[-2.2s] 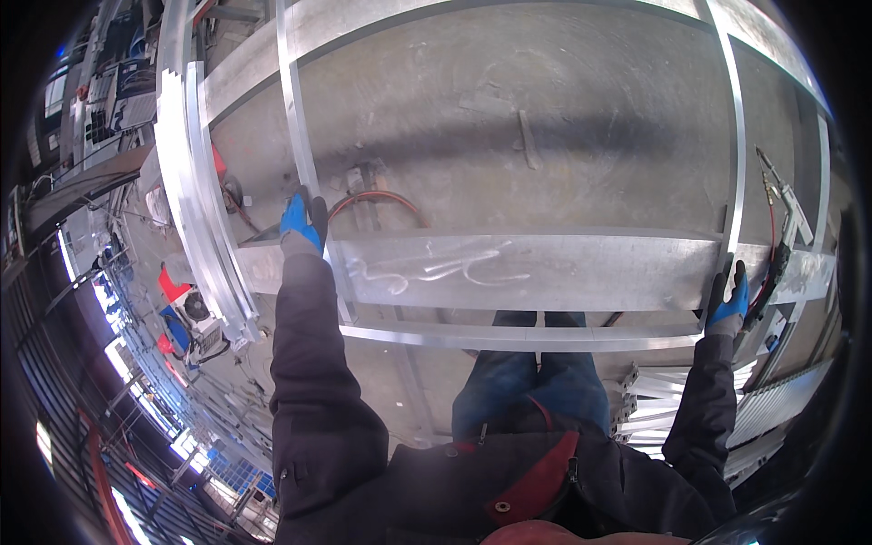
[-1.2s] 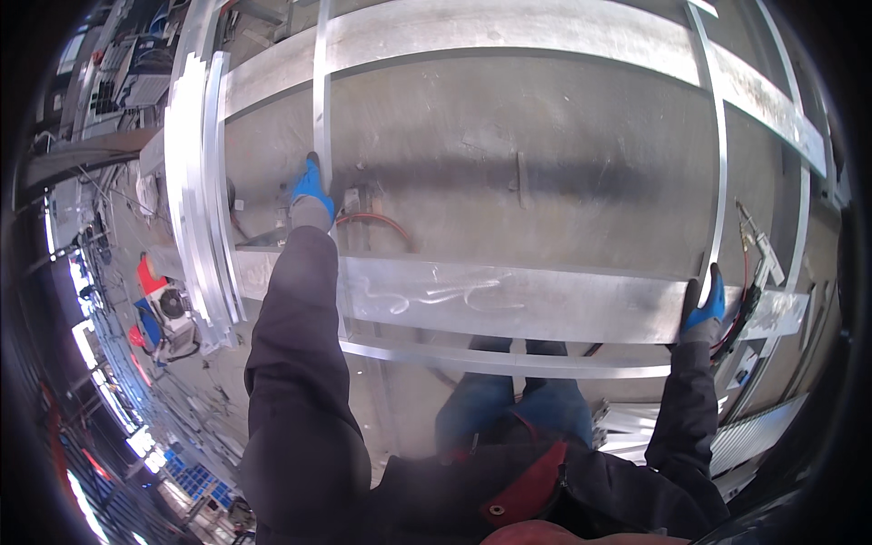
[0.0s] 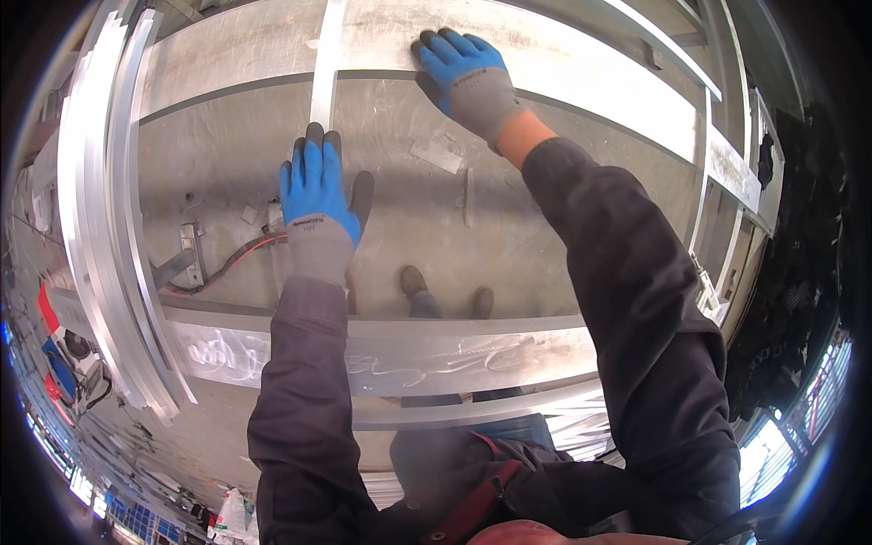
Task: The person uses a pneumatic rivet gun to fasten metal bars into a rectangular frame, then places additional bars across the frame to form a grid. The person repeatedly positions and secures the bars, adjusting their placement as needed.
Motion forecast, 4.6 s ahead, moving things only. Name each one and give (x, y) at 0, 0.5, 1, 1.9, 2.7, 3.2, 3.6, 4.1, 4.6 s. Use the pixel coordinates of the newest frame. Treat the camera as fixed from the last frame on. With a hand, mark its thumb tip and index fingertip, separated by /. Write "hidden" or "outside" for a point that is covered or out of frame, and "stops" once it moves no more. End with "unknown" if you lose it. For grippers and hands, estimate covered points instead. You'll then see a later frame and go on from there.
rectangular aluminium frame: (531, 170) (530, 187) (544, 210) (556, 267) (549, 284) (545, 247) (555, 234) (543, 226) (557, 186)
left hand: (361, 176)/(329, 137) (355, 177)/(326, 137) (326, 169)/(297, 130) (286, 405)/(299, 391) (292, 386)/(278, 371) (301, 352)/(308, 335) (303, 338)/(294, 321) (343, 359)/(352, 352) (354, 362)/(367, 349)
right hand: (417, 76)/(420, 50) (521, 240)/(523, 216) (663, 300)/(685, 292) (634, 357)/(618, 355) (652, 343)/(663, 335) (634, 331)/(635, 325) (644, 343)/(655, 330) (622, 335)/(613, 328) (618, 324)/(607, 327)

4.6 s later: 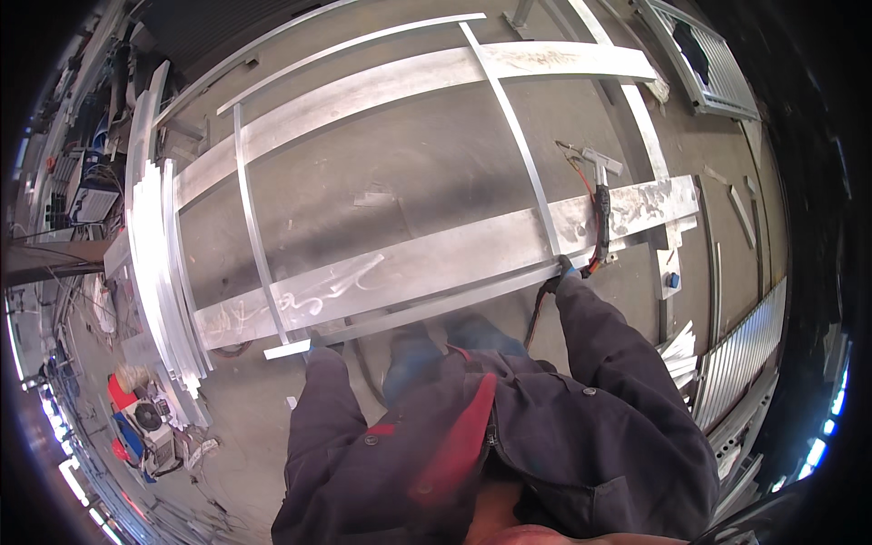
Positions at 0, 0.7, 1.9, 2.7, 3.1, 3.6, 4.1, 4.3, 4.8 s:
aluminium square bar: hidden hidden hidden hidden (192, 268) (196, 269) (184, 280) (184, 280) (176, 286)
left hand: (308, 326)/(321, 322) (338, 348)/(339, 339) (309, 383)/(309, 377) (219, 366)/(229, 356) (228, 360)/(236, 354) (236, 347)/(241, 350) (200, 350)/(189, 342) (202, 351)/(190, 342) (199, 345)/(187, 336)
right hand: (557, 255)/(555, 266) (527, 347)/(533, 352) (499, 277)/(502, 274) (339, 366)/(349, 350) (317, 353)/(327, 340) (319, 362)/(330, 348) (217, 302)/(233, 288) (201, 265)/(216, 263) (179, 278)/(193, 285)

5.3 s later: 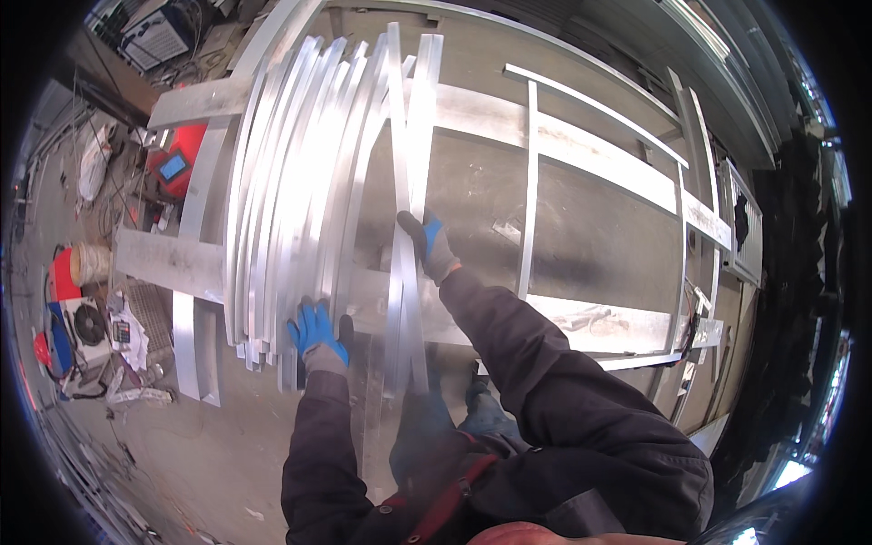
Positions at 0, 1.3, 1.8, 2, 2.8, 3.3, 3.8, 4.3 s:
aluminium square bar: (417, 211) (784, 372) (710, 290) (702, 271) (683, 263) (681, 271) (675, 311) (664, 309)
aluminium square bar: (403, 198) (742, 291) (616, 220) (600, 222) (585, 240) (582, 238) (586, 279) (590, 285)
aluminium square bar: (409, 218) (733, 312) (616, 240) (601, 247) (585, 257) (582, 261) (582, 303) (586, 307)
left hand: (341, 319)/(320, 299) (693, 375)/(686, 345) (591, 321)/(579, 307) (584, 331)/(570, 318) (581, 346)/(562, 336) (574, 346)/(558, 334) (579, 344)/(557, 333) (582, 344)/(563, 333)
right hand: (399, 216)/(399, 212) (676, 405)/(660, 393) (669, 348)/(661, 348) (666, 333)/(661, 332) (656, 319)/(655, 315) (659, 317)/(658, 313) (660, 316)/(662, 308) (656, 346)/(658, 352)

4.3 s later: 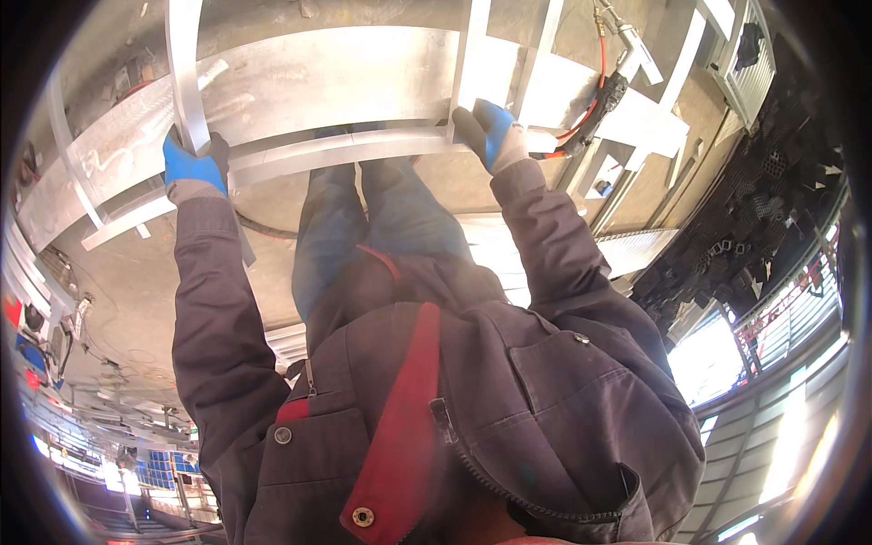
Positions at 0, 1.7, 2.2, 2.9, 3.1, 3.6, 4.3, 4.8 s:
aluminium square bar: (476, 27) outside outside outside outside outside outside (284, 43)
aluminium square bar: (183, 34) outside (150, 3) outside outside outside outside (169, 76)
aluminium square bar: (189, 75) (171, 20) (163, 23) (182, 11) (179, 14) (181, 15) (179, 14) (161, 106)
left hand: (217, 134)/(184, 126) (193, 159)/(160, 149) (191, 157)/(158, 153) (202, 158)/(164, 151) (200, 161)/(163, 155) stops
right hand: (456, 113)/(474, 127) (418, 115)/(449, 89) (320, 119)/(349, 81) (273, 118)/(308, 82) (274, 120)/(308, 82) (273, 122)/(303, 84) (269, 121)/(302, 83) (266, 117)/(304, 81)

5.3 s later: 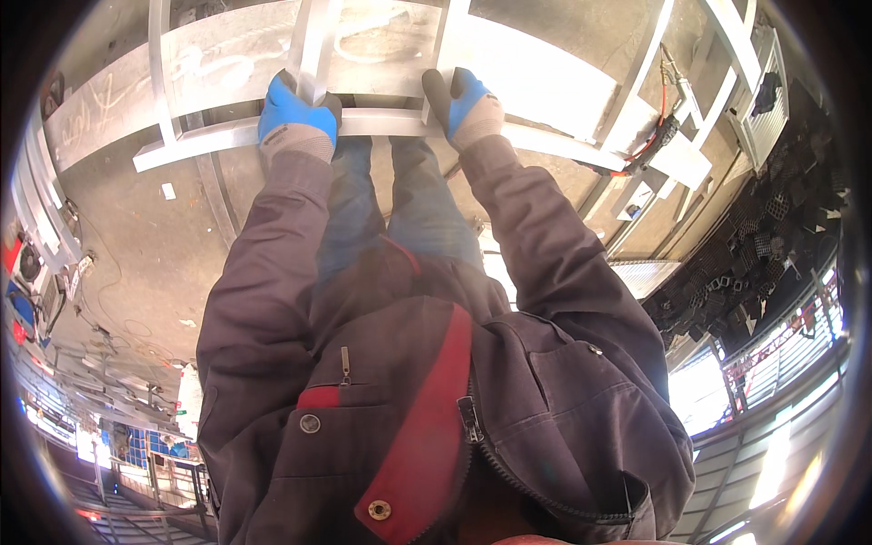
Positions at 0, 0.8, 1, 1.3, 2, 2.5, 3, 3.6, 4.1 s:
aluminium square bar: (454, 20) (450, 26) (448, 28) (448, 28) (447, 33) (445, 36) (444, 39) outside outside
aluminium square bar: (319, 27) (323, 41) (323, 46) (323, 46) (321, 53) (323, 55) (323, 58) outside outside
aluminium square bar: (300, 41) (305, 46) (304, 51) (305, 51) (303, 55) (304, 57) (304, 59) outside outside
left hand: (321, 101)/(282, 78) (330, 97)/(283, 75) (330, 97)/(284, 73) (333, 96)/(286, 73) (333, 96)/(287, 73) (335, 94)/(289, 75) (335, 95)/(289, 74) (320, 87)/(280, 68) (380, 35)/(349, 28)
right hand: (424, 79)/(449, 93) (421, 74)/(450, 80) (421, 72)/(453, 70) (423, 74)/(461, 62) (423, 72)/(467, 49) (418, 73)/(469, 45) (416, 71)/(468, 47) (415, 95)/(452, 65) (422, 173)/(433, 142)

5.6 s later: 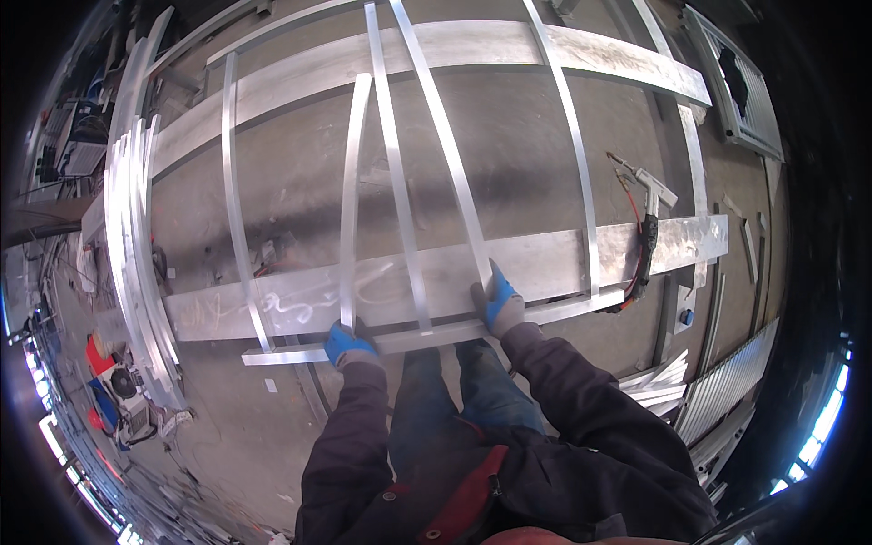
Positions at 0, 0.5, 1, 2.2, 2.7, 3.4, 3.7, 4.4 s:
aluminium square bar: (451, 153) (436, 114) (338, 138) (446, 98) (472, 144) (466, 148) (472, 187) (488, 247)
aluminium square bar: (349, 225) (360, 234) (358, 245) (366, 241) (362, 230) (360, 225) (352, 246) (343, 286)
right hand: (475, 287)/(493, 260) (461, 243)/(479, 216) (425, 241)/(435, 208) (470, 230)/(483, 213) (486, 283)/(503, 262) (475, 277)/(494, 256) (473, 275)/(490, 252) (486, 305)/(506, 304)

